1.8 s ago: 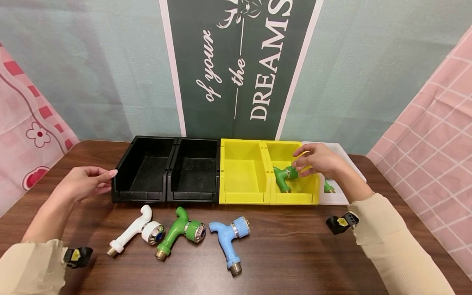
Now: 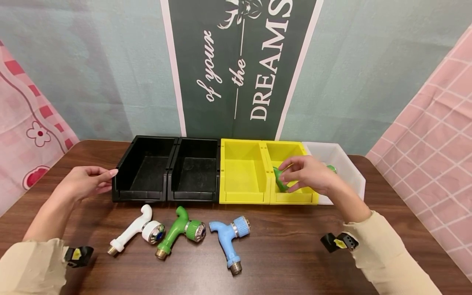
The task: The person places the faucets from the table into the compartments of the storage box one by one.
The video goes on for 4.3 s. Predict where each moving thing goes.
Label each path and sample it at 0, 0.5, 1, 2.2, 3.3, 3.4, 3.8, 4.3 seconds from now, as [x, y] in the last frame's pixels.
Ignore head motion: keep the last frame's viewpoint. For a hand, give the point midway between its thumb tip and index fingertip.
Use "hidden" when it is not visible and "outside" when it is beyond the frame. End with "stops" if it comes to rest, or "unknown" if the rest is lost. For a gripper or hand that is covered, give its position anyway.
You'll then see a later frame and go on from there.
right hand: [285, 176] [277, 188] [267, 198] [248, 220] [246, 227] [246, 226] [246, 224] [249, 222]

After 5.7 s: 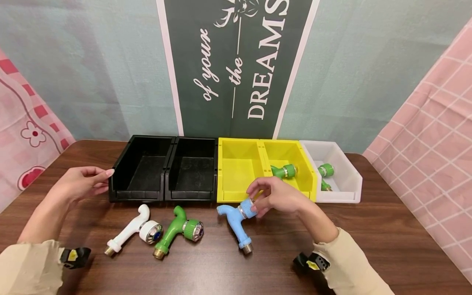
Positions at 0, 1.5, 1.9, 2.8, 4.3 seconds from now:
blue faucet: [235, 217] [242, 186] [242, 182] [237, 166] [234, 165]
right hand: [254, 204] [264, 175] [263, 172] [257, 154] [252, 149]

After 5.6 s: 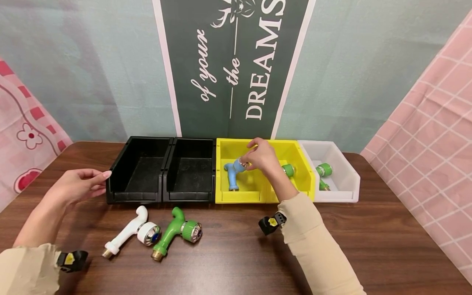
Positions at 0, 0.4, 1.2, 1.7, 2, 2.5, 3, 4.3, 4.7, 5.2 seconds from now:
right hand: [247, 154] [251, 154] [254, 155] [263, 156] [273, 157] [287, 159] [304, 161] [356, 164] [364, 171] [361, 174]

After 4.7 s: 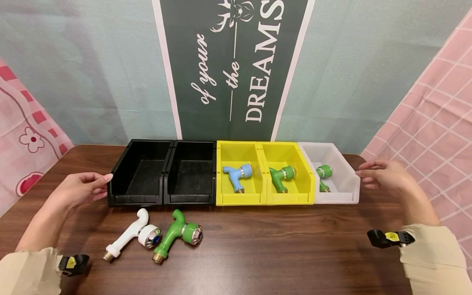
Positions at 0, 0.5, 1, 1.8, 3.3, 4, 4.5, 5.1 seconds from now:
left hand: [113, 181] [112, 181] [113, 181] [111, 181] [105, 184] [109, 217] [118, 232] [121, 242]

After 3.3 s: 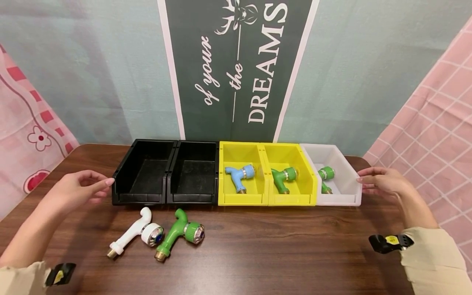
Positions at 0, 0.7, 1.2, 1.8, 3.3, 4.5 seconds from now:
white faucet: [138, 228] [138, 228] [138, 228] [137, 228] [138, 230] [132, 202]
left hand: [110, 183] [113, 215] [122, 230] [125, 240] [123, 243] [120, 216]

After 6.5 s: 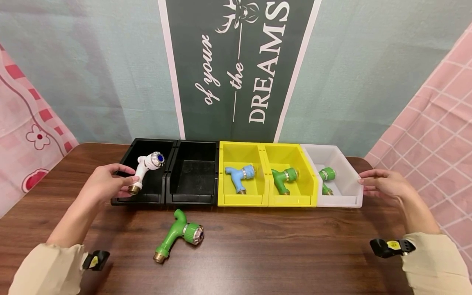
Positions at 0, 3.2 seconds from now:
left hand: [139, 177] [157, 193]

